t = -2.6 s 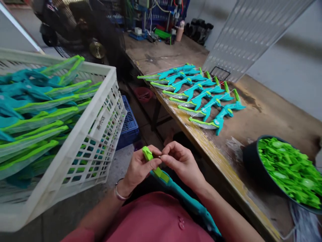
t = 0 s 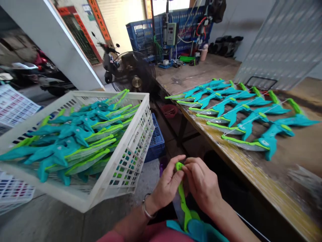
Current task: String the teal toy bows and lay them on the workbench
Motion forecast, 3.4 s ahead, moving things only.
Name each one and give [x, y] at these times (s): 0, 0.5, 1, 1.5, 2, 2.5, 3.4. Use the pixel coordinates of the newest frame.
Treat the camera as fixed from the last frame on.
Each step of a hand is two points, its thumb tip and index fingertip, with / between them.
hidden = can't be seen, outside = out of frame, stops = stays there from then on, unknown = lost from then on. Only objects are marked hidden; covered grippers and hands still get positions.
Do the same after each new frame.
teal and green toy bow: [206, 234] [217, 237] [218, 235] [217, 234] [219, 234] [215, 234] [215, 236]
white bowstring: [249, 224] outside outside outside outside outside outside
left hand: [182, 172]/[183, 157] [184, 166]/[182, 172] [184, 169]/[186, 175] [186, 167]/[184, 175] [189, 168]/[185, 173] [187, 168]/[183, 175] [189, 166]/[184, 174]
right hand: [187, 167]/[185, 173] [192, 169]/[194, 176] [184, 170]/[191, 171] [190, 171]/[190, 177] [192, 166]/[193, 173] [192, 172]/[187, 173] [190, 172]/[188, 176]

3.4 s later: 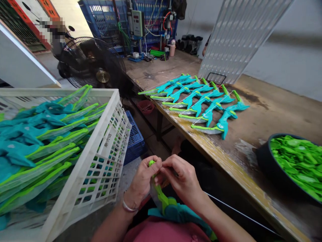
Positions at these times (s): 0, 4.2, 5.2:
left hand: [162, 160]/[159, 169] [145, 85]/[154, 94] [172, 118]/[171, 124]

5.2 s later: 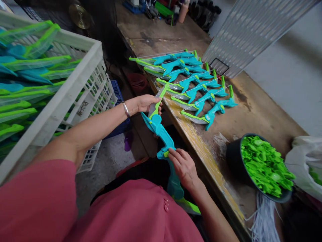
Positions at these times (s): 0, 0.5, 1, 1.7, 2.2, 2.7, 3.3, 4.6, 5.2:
teal and green toy bow: [167, 151] [165, 149] [160, 152] [164, 152] [162, 152] [162, 156] [163, 156] [163, 158] [162, 168]
small green plastic cap: [167, 154] [165, 153] [160, 154] [163, 155] [161, 157] [161, 158] [162, 161] [162, 163] [166, 169]
left hand: [163, 99]/[161, 105] [153, 109]/[153, 110] [151, 156]/[158, 149] [164, 156]/[164, 154] [162, 158]/[161, 157] [162, 160]/[163, 158] [163, 162]/[164, 157] [162, 163]/[162, 161] [160, 163]/[163, 156]
right hand: [173, 159]/[165, 156] [171, 156]/[165, 154] [166, 157]/[160, 155] [164, 156]/[163, 150] [161, 158]/[162, 152] [161, 159]/[162, 153] [162, 157]/[163, 153] [162, 160]/[164, 156] [166, 164]/[165, 165]

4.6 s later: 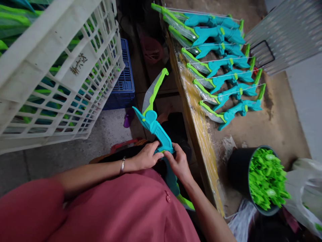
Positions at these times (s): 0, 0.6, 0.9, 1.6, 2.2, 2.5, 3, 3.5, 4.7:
teal and green toy bow: [166, 149] [163, 160] [164, 157] [146, 177] [156, 203] [154, 197] [155, 185] [156, 181] [153, 169]
small green plastic cap: [164, 153] [167, 163] hidden hidden hidden hidden hidden hidden [150, 171]
small green plastic cap: hidden hidden hidden hidden [158, 207] [156, 201] [158, 189] [159, 184] hidden
left hand: [163, 153]/[163, 152] [163, 156]/[166, 148] [164, 148]/[162, 145] [148, 173]/[145, 165] [151, 205]/[155, 184] [151, 197]/[155, 179] [152, 186]/[157, 168] [156, 188]/[157, 169] [158, 162]/[157, 165]
right hand: [165, 151]/[166, 146] [169, 159]/[167, 157] [251, 164]/[243, 160] [280, 176]/[268, 172] [160, 217]/[164, 199] [163, 205]/[162, 198] [165, 191]/[164, 190] [164, 185]/[165, 182] [198, 196]/[197, 192]

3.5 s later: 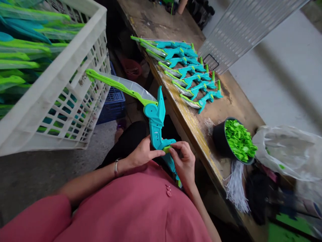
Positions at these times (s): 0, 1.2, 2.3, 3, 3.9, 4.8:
teal and green toy bow: [164, 148] [158, 150] [157, 149] [165, 161] [151, 176] [154, 129]
small green plastic cap: hidden [156, 152] [156, 148] [164, 165] [146, 187] hidden
white bowstring: hidden hidden hidden [172, 146] [234, 153] [207, 176]
left hand: [165, 152]/[163, 141] [161, 144]/[160, 146] [162, 138]/[163, 137] [174, 158]/[173, 158] [182, 169]/[182, 156] [158, 131]/[160, 131]
right hand: [171, 147]/[171, 146] [198, 161]/[196, 161] [237, 174]/[232, 181] [177, 154]/[172, 160] outside [226, 166]/[222, 164]

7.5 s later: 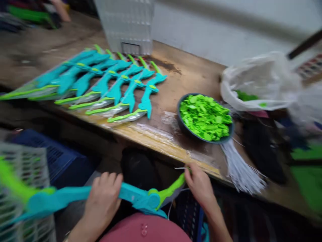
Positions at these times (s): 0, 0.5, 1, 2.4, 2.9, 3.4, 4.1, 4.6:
teal and green toy bow: [107, 190] [127, 208] outside hidden hidden hidden outside outside
white bowstring: [180, 190] [145, 193] [88, 197] hidden hidden outside outside outside
left hand: [116, 189]/[121, 179] [21, 192]/[7, 192] outside/[12, 215] unknown

